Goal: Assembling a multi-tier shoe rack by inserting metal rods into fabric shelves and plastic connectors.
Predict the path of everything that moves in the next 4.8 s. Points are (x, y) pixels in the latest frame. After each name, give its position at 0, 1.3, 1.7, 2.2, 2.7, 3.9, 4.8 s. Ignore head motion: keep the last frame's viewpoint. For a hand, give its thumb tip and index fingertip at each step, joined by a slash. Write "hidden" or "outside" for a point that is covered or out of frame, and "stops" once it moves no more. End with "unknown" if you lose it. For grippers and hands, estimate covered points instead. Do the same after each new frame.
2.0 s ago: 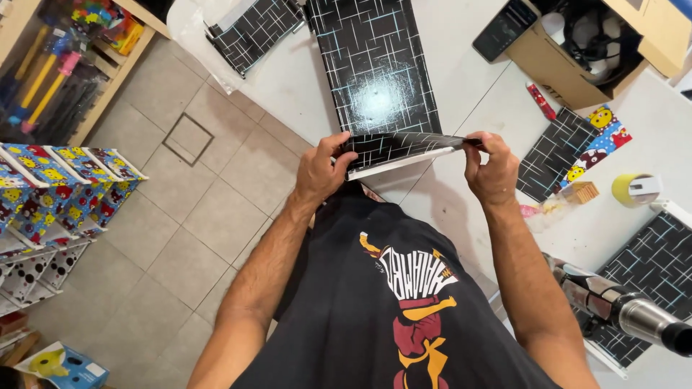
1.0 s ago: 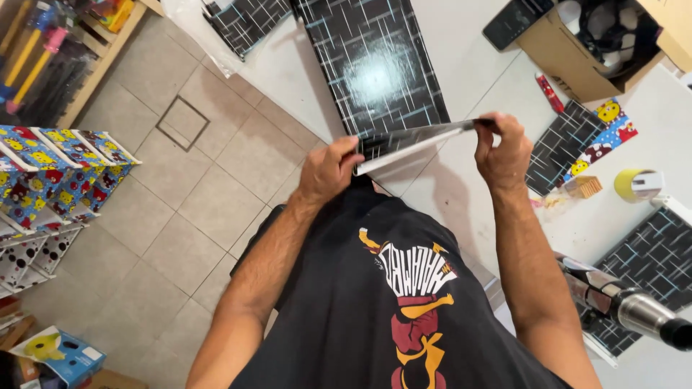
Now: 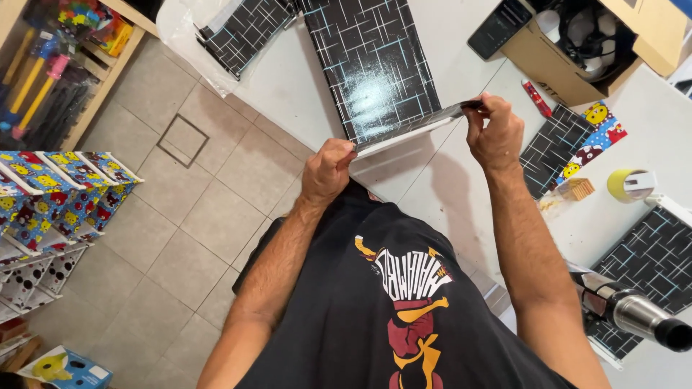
partly assembled black shoe rack with white connectors: (373, 81) (388, 78) (381, 76) (377, 73) (373, 73) (412, 86) (407, 100)
black patterned fabric shelf with white end connectors: (643, 276) (643, 276) (643, 276) (643, 276) (643, 276) (643, 276) (682, 307)
left hand: (356, 156)/(350, 151) (355, 144)/(372, 152) (358, 138)/(365, 131) (356, 144)/(350, 113) (356, 146)/(348, 111) (386, 159)/(387, 151) (368, 179)/(370, 178)
right hand: (466, 107)/(484, 100) (487, 96)/(456, 105) (487, 96)/(454, 106) (485, 98)/(454, 106) (483, 97)/(456, 100) (553, 322)/(545, 325) (640, 371)/(644, 371)

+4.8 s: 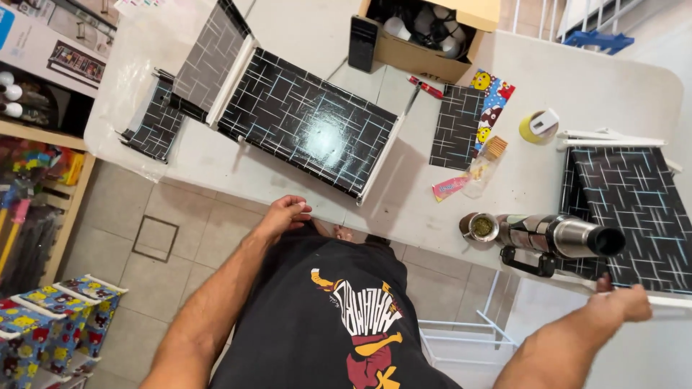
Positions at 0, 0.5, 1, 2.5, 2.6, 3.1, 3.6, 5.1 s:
partly assembled black shoe rack with white connectors: (303, 121) (303, 121) (303, 121) (273, 115) (279, 114) (301, 121) (311, 119) (274, 89)
black patterned fabric shelf with white end connectors: (638, 216) (563, 146) (441, 32) (282, 75) (283, 74) (298, 81) (302, 83) (178, 18)
left hand: (303, 205)/(305, 204) (291, 194)/(290, 186) outside (241, 9)/(256, 10) (238, 25)/(251, 19) (215, 124)/(211, 114) (221, 123)/(217, 122) (180, 108)/(185, 96)

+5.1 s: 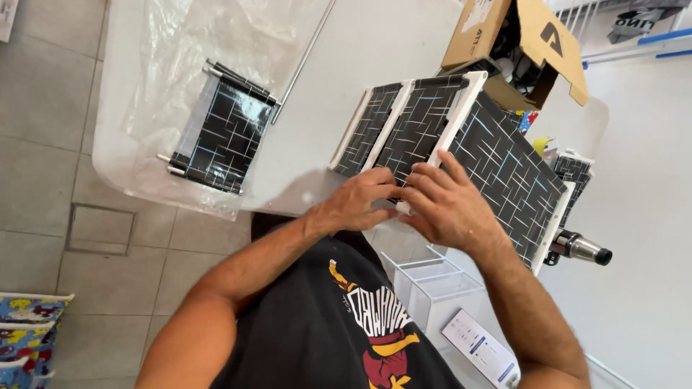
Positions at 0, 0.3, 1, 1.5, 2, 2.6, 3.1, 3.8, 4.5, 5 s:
partly assembled black shoe rack with white connectors: (422, 146) (418, 149) (416, 149) (420, 146) (468, 179) (472, 205) (591, 273) (598, 292) (601, 293) (607, 303)
black patterned fabric shelf with white end connectors: (503, 173) (498, 175) (494, 176) (498, 180) (476, 165) (477, 186) (596, 276) (580, 301) (594, 308) (588, 340)
left hand: (397, 211)/(402, 197) (401, 224)/(397, 206) (403, 218)/(394, 211) (396, 203)/(387, 193) (361, 163)/(364, 135) (553, 212)/(552, 189) (664, 241)/(660, 231) (668, 246)/(646, 231) (624, 283)/(597, 264) (631, 300)/(604, 280)
right hand: (395, 221)/(404, 195) (399, 227)/(407, 194) (396, 221)/(406, 196) (406, 240)/(422, 190) (543, 253)/(553, 242) (501, 180)/(499, 169) (619, 221)/(611, 208) (643, 241)/(616, 236) (621, 279)/(595, 264) (620, 284)/(598, 271)

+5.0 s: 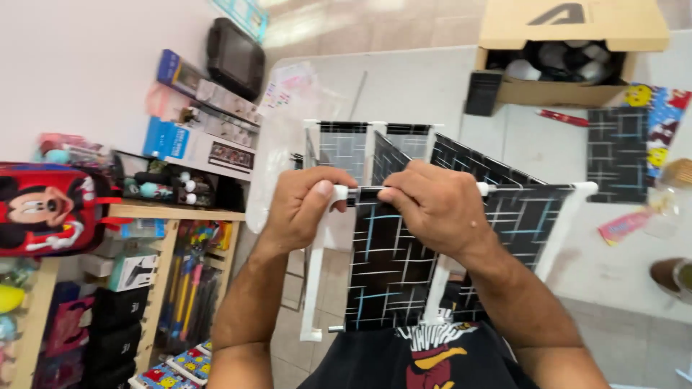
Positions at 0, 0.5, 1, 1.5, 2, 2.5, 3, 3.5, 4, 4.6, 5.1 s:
partly assembled black shoe rack with white connectors: (416, 227) (419, 228) (426, 216) (427, 155) (425, 124) (431, 126) (442, 127) (448, 125) (445, 127) (444, 125) (413, 122)
black patterned fabric shelf with white end connectors: (314, 232) (319, 229) (324, 213) (324, 137) (314, 116) (321, 111) (333, 102) (339, 95) (333, 94) (332, 92) (314, 104)
left hand: (327, 182)/(354, 185) (332, 178)/(361, 181) (334, 154)/(356, 139) (310, 218)/(322, 185) (300, 180)/(323, 165) (299, 183)/(320, 156) (304, 176)/(322, 144) (308, 175)/(326, 136) (310, 176)/(320, 134) (316, 176)/(321, 134) (291, 164)/(297, 151)
right hand: (381, 189)/(386, 188) (385, 183)/(391, 187) (393, 160)/(401, 161) (391, 113)/(401, 99) (319, 192)/(337, 182) (315, 184)/(330, 175) (316, 178)/(334, 174) (323, 175)/(339, 169) (321, 173)/(333, 167) (317, 171)/(331, 168) (411, 147)/(431, 101)

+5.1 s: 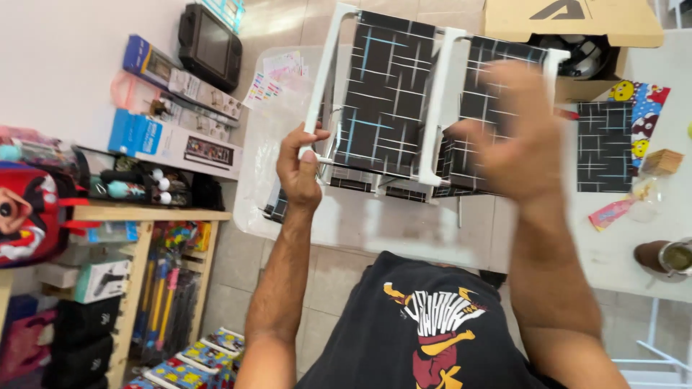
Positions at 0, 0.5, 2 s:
partly assembled black shoe rack with white connectors: (432, 110) (431, 148) (437, 169)
black patterned fabric shelf with white end connectors: (328, 92) (324, 145) (331, 169)
left hand: (310, 154)/(316, 140) (302, 189)/(304, 163) (311, 139)/(313, 128)
right hand: (445, 133)/(473, 84) (557, 170)/(555, 153) (562, 153)/(574, 122)

